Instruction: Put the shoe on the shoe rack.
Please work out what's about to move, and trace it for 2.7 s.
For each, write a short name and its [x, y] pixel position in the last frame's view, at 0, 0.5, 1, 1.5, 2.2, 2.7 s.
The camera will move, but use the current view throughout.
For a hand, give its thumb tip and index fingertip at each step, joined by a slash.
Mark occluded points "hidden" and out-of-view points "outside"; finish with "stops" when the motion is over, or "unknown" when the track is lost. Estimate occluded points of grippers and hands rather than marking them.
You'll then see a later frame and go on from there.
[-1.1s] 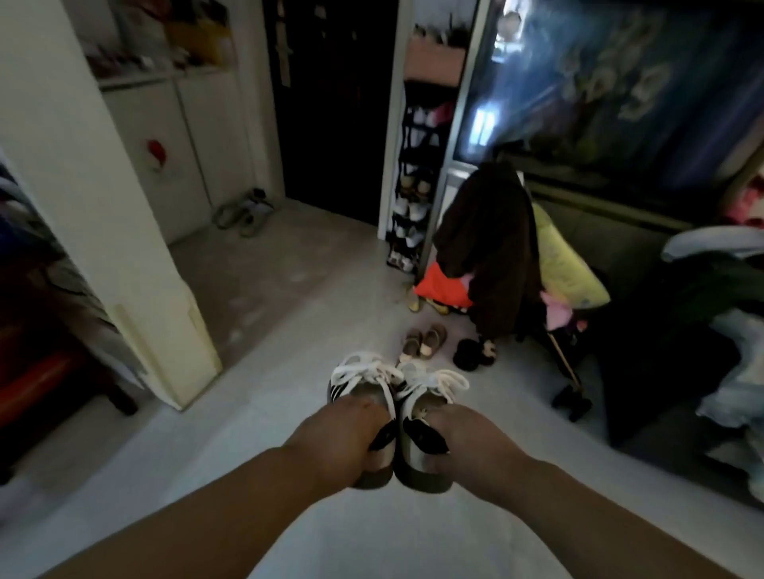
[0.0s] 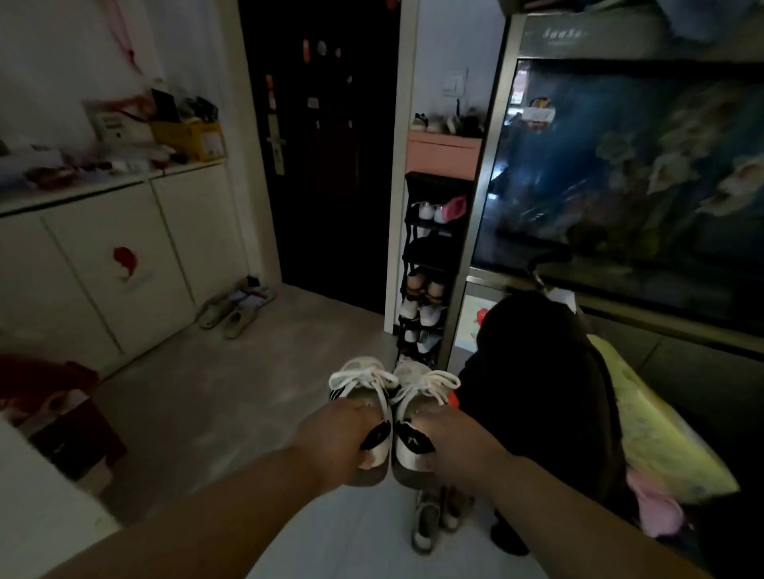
beige sneaker with white laces: [362, 414] [350, 279] [393, 242] [409, 236] [420, 246] [422, 250]
beige sneaker with white laces: [420, 418] [387, 286] [418, 251] [432, 251] stops
left hand: [372, 444]/[375, 420] [352, 292]/[360, 287] [394, 250]/[397, 252] [405, 248]/[410, 246] [414, 253]/[416, 252] [419, 250]/[423, 248]
right hand: [422, 445]/[415, 433] [383, 302]/[384, 298] [406, 256]/[407, 254] [415, 272]/[419, 265] [429, 272]/[431, 261] [435, 258]/[437, 251]

